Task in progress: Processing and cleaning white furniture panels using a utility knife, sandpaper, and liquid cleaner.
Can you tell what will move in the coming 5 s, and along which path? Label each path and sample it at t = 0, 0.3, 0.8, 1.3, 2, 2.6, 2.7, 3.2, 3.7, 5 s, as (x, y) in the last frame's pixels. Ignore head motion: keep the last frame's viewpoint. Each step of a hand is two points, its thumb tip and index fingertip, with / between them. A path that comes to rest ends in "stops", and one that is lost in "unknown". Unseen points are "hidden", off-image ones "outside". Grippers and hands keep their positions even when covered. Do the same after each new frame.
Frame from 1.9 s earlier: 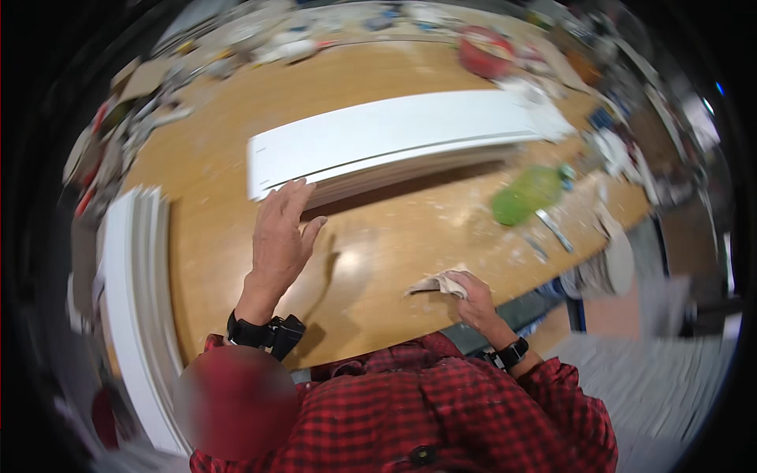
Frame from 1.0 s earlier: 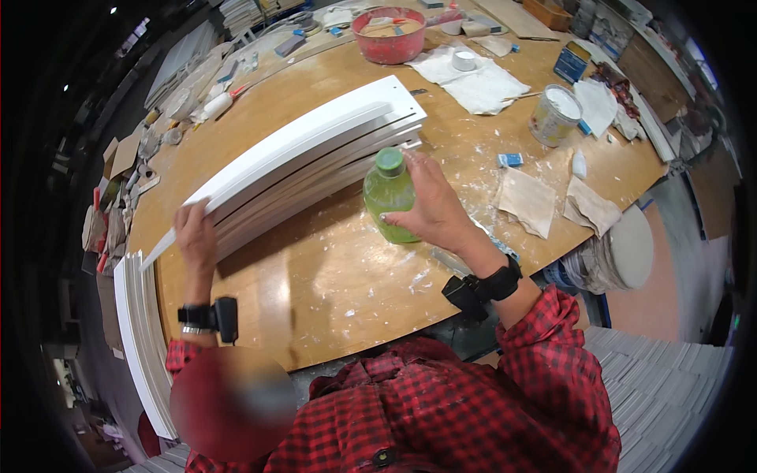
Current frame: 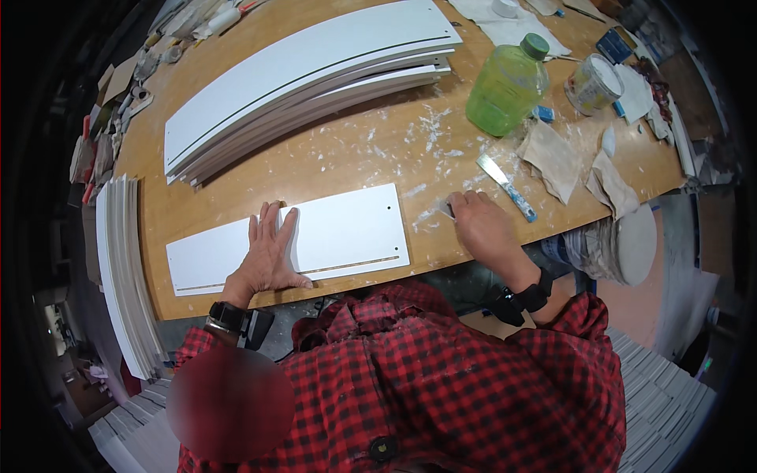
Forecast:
steel utility knife blade: (447, 209) (444, 217) (462, 207) (462, 207) (462, 207) (462, 207) hidden hidden hidden (437, 235)
blue-handled putty knife: (506, 187) (506, 187) (495, 182) (415, 205) (430, 205) (418, 193) (442, 193) (433, 190) (455, 186) (488, 171)
left hand: (309, 287)/(287, 211) (309, 292)/(291, 219) (297, 209)/(289, 210) stops
right hand: (463, 216)/(461, 204) (462, 219)/(459, 213) (498, 198)/(494, 177) (435, 223)/(415, 202) (438, 219)/(417, 202) (422, 204)/(416, 174) (432, 205)/(425, 184) (433, 194)/(426, 191) (439, 190)/(451, 189) (463, 241)/(457, 231)

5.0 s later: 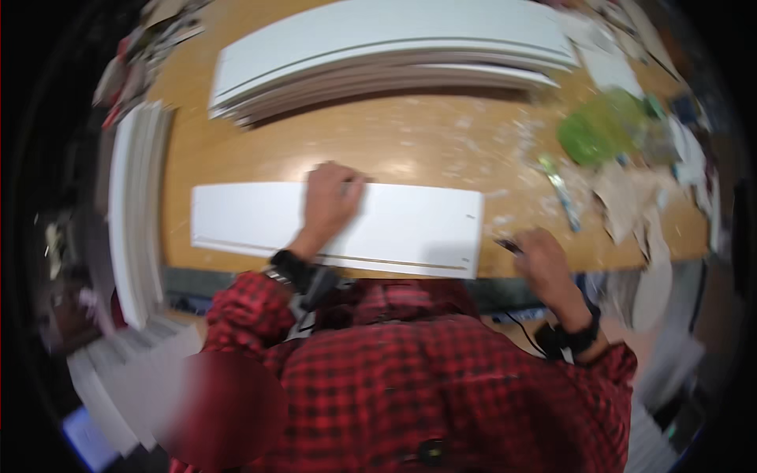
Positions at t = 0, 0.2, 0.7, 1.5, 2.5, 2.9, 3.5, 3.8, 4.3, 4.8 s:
steel utility knife blade: (509, 245) (492, 214) (468, 247) (498, 250) (551, 220) stops
small blue sanding block: (621, 159) (621, 159) (621, 159) (621, 159) (621, 159) (612, 150) (537, 192) (496, 185) (504, 206) (539, 246)
left hand: (361, 179)/(355, 181) (369, 178)/(360, 180) (362, 179)/(354, 178) (362, 174)/(356, 172) (358, 224)/(340, 162) (359, 194)/(347, 162) (361, 192)/(352, 162) unknown
right hand: (521, 254)/(519, 243) (514, 216)/(508, 207) (484, 244)/(474, 244) (502, 255)/(503, 245) (601, 181)/(604, 167) (608, 154)/(609, 141) (529, 195)/(530, 177) (490, 196)/(495, 169) (496, 219)/(504, 193) (525, 255)/(538, 224)

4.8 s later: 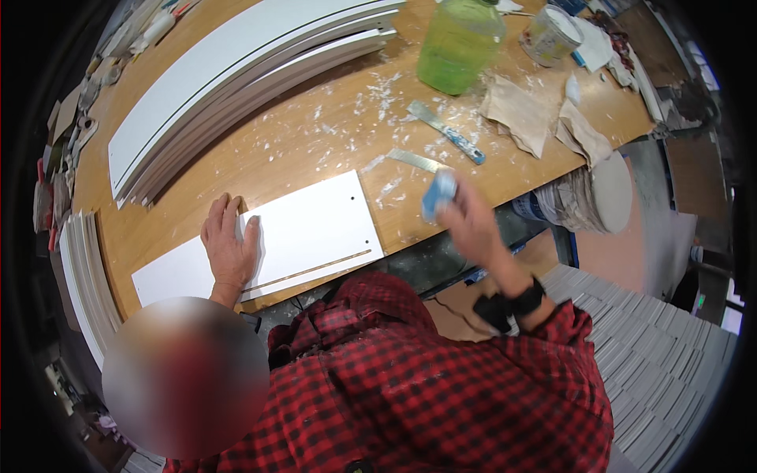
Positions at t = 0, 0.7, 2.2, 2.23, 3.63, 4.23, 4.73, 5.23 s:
white grooved furniture panel: (265, 242) (265, 242) (265, 242) (265, 242) (257, 244) (281, 226) (286, 225) (297, 220)
beige wiping cloth: (520, 114) (459, 168) (522, 103) stops
steel utility knife blade: (416, 161) (416, 161) (416, 161) (429, 167) (428, 175) (402, 196) (389, 222) (344, 188)
small blue sanding block: (439, 195) (434, 110) stops
left hand: (252, 223)/(235, 200) (254, 222)/(237, 201) (253, 222)/(234, 198) (256, 224)/(236, 198) (280, 296)/(246, 217) (325, 254)/(282, 190) (230, 311)/(206, 247) (231, 315)/(198, 262)
right hand: (435, 210)/(435, 174) (457, 197)/(446, 165) (449, 175)/(445, 148) (445, 178)/(440, 153) (441, 175)/(432, 160) (419, 187)/(417, 177) (412, 205)/(413, 195) (363, 182)/(368, 175)

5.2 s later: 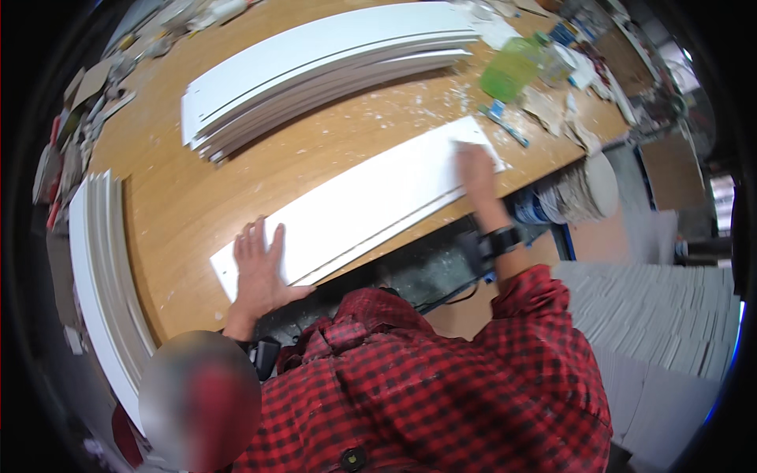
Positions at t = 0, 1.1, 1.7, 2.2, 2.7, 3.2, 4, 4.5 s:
steel utility knife blade: (461, 145) (234, 268) (267, 335) (432, 195) (532, 124) stops
small blue sanding block: (496, 110) (496, 110) (496, 110) (496, 110) (496, 110) (495, 114) (514, 214) (516, 205)
left hand: (307, 288)/(278, 226) (276, 300)/(295, 310) (258, 325)/(263, 317) (291, 294)/(282, 265) (389, 243)/(352, 175) (386, 241)/(353, 169) (404, 198)/(399, 164) (392, 195)/(393, 167)
right hand: (449, 157)/(448, 154) (251, 264)/(243, 258) (288, 317)/(279, 315) (431, 202)/(433, 194) (521, 117)/(520, 113) (494, 116)/(486, 106) (523, 217)/(515, 198) (502, 209)/(515, 194)

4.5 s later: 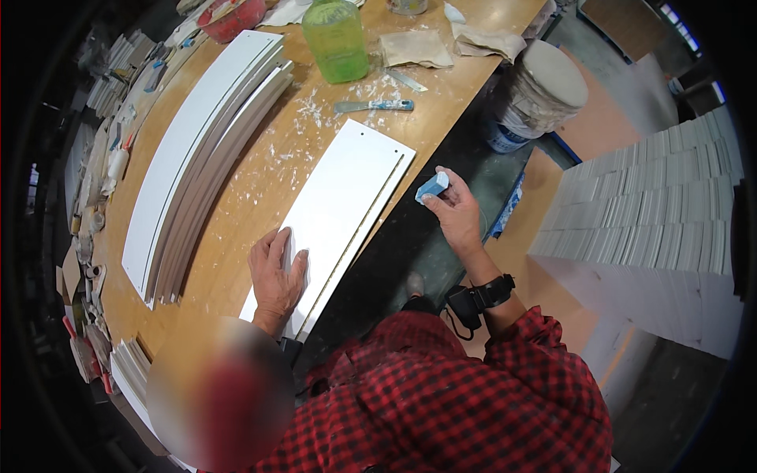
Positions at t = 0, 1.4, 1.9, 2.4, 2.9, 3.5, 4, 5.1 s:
small blue sanding block: (432, 187) (386, 180) (376, 192) (433, 159) (430, 146) (403, 191) (392, 207) (411, 227)
left hand: (302, 256)/(286, 231) (293, 250)/(281, 228) (292, 249)/(279, 228) (295, 253)/(282, 231) (295, 254)/(282, 231) (294, 255)/(282, 233) (296, 254)/(283, 233) (278, 266)/(265, 246)
right hand: (424, 197)/(434, 167) (384, 170)/(368, 183) (374, 181)/(360, 189) (425, 162)/(430, 149) (420, 153)/(430, 136) (395, 205)/(404, 179) (385, 220)/(393, 195) (416, 233)/(410, 205)

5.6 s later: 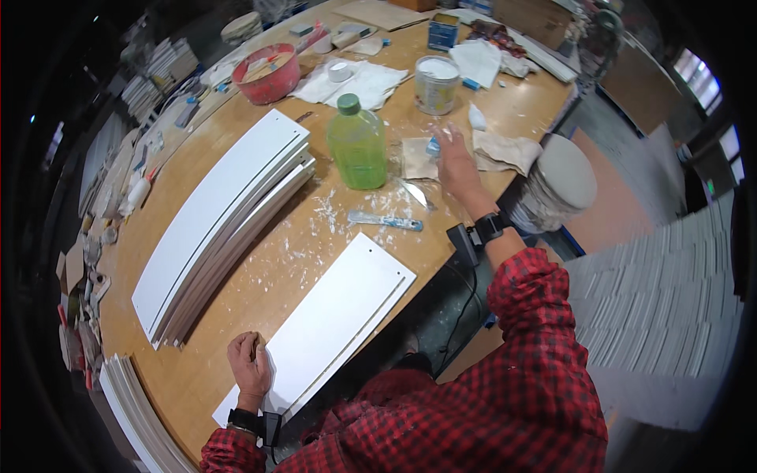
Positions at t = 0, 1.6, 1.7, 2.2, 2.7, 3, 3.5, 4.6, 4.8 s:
white grooved furniture panel: (321, 331) (321, 331) (321, 331) (321, 331) (321, 331) (321, 331) (276, 369) (266, 374) (266, 374)
beige wiping cloth: (419, 157) (365, 310) (374, 286) (318, 353) (382, 288) (381, 292) (378, 236) (225, 388) (242, 397)
left hand: (260, 345)/(255, 334) (259, 342)/(255, 331) (260, 336)/(257, 326) (264, 335)/(262, 326) (322, 373)/(287, 350) (318, 390)/(301, 368) (299, 398)/(287, 382) (224, 411)/(200, 401) (227, 415)/(201, 405)
right hand: (442, 160)/(435, 135) (383, 314)/(367, 301) (393, 293)/(381, 268) (341, 359)/(315, 342) (415, 310)/(384, 270) (421, 285)/(385, 274) (416, 242)/(404, 240) (250, 395)/(226, 382) (269, 399)/(243, 388)

